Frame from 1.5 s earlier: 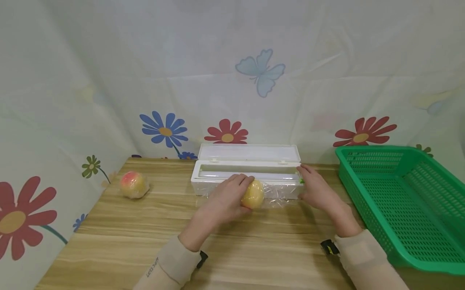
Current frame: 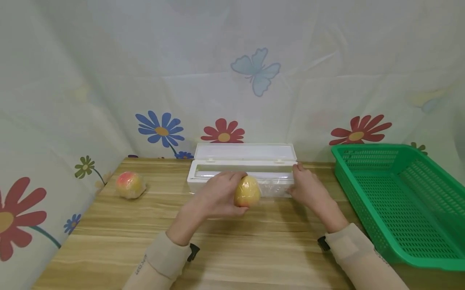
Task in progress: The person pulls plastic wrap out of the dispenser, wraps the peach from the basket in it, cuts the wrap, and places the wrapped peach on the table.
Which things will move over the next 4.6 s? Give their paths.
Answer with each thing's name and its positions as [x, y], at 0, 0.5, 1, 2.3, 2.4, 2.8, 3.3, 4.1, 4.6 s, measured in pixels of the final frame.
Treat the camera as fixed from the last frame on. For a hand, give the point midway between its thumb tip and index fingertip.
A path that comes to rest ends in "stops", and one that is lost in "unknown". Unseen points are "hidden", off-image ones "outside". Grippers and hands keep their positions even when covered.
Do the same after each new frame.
yellow-red peach: [247, 192] [246, 194] [243, 198] [244, 230] [244, 234] [247, 245] [250, 254] [249, 250] [248, 242]
clear plastic wrap sheet: [263, 187] [263, 188] [263, 193] [264, 215] [263, 217] [262, 226] [256, 224] [253, 218] [256, 216]
left hand: [250, 191] [250, 194] [249, 198] [250, 228] [249, 231] [252, 242] [256, 251] [256, 246] [255, 236]

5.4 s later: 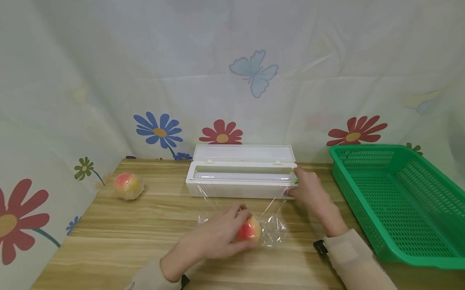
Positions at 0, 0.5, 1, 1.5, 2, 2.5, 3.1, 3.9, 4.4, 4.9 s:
yellow-red peach: [248, 231] [248, 223] [248, 220] [249, 220] [249, 223] [248, 222] [245, 234] [239, 253] [242, 265] [242, 266]
clear plastic wrap sheet: [258, 215] [260, 210] [261, 212] [262, 210] [258, 205] [264, 210] [264, 218] [260, 230] [255, 234] [245, 223]
left hand: [256, 225] [255, 218] [256, 218] [256, 219] [257, 222] [256, 221] [252, 232] [250, 252] [250, 263] [250, 267]

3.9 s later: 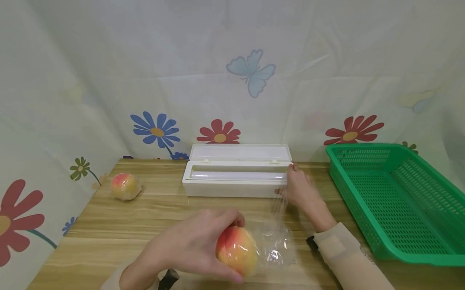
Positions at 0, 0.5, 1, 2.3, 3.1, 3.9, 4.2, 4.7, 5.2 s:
yellow-red peach: [237, 252] [240, 264] [240, 266] [240, 250] [241, 244] [241, 237] [240, 236] [239, 230] [239, 227]
clear plastic wrap sheet: [258, 229] [252, 234] [243, 223] [246, 226] [250, 228] [252, 226] [253, 227] [252, 224] [252, 223]
left hand: [248, 251] [248, 262] [248, 266] [250, 241] [248, 238] [247, 226] [246, 224] [244, 218] [241, 215]
right hand: [285, 175] [285, 176] [287, 175] [272, 216] [270, 239] [280, 232] [287, 237] [276, 226] [282, 234]

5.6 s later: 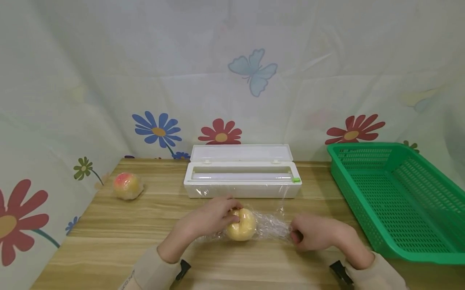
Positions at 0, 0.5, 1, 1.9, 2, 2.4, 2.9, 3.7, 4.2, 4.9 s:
yellow-red peach: [240, 224] [242, 217] stops
clear plastic wrap sheet: [256, 221] [258, 213] [258, 213] [279, 212] stops
left hand: [245, 211] [246, 209] [247, 209] [283, 191] [286, 189] [296, 185] [297, 177] [294, 178] [294, 179] [279, 177]
right hand: [304, 239] [297, 224] [294, 179] stops

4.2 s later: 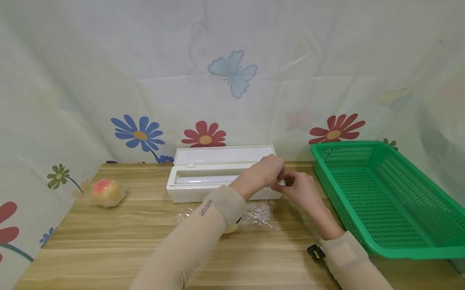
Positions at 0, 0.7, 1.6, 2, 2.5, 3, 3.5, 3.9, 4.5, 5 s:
yellow-red peach: [230, 225] [230, 225] [230, 225] [230, 225] [230, 225] [230, 225] [230, 225] [230, 225] [222, 215] [224, 213]
clear plastic wrap sheet: [251, 216] [251, 216] [251, 216] [251, 216] [251, 216] [251, 216] [251, 216] [251, 216] [220, 222] [224, 218]
left hand: [278, 179] [264, 178] [224, 177] [208, 181] [207, 180] [203, 180] [184, 180] [183, 182] [228, 208] [231, 210]

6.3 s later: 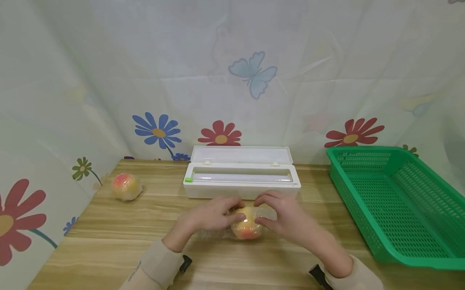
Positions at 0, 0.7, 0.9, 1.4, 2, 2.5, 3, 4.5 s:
yellow-red peach: [246, 223] [245, 223] [245, 220] [245, 216] [251, 208] [250, 202] [248, 198] [245, 192]
clear plastic wrap sheet: [247, 223] [242, 225] [242, 222] [242, 217] [248, 207] [249, 202] [248, 198] [245, 191]
left hand: [249, 211] [244, 205] [241, 201] [240, 198] [241, 201] [247, 192] [248, 190] [245, 185]
right hand: [258, 212] [251, 221] [251, 219] [250, 215] [251, 208] [251, 203] [251, 200] [250, 196]

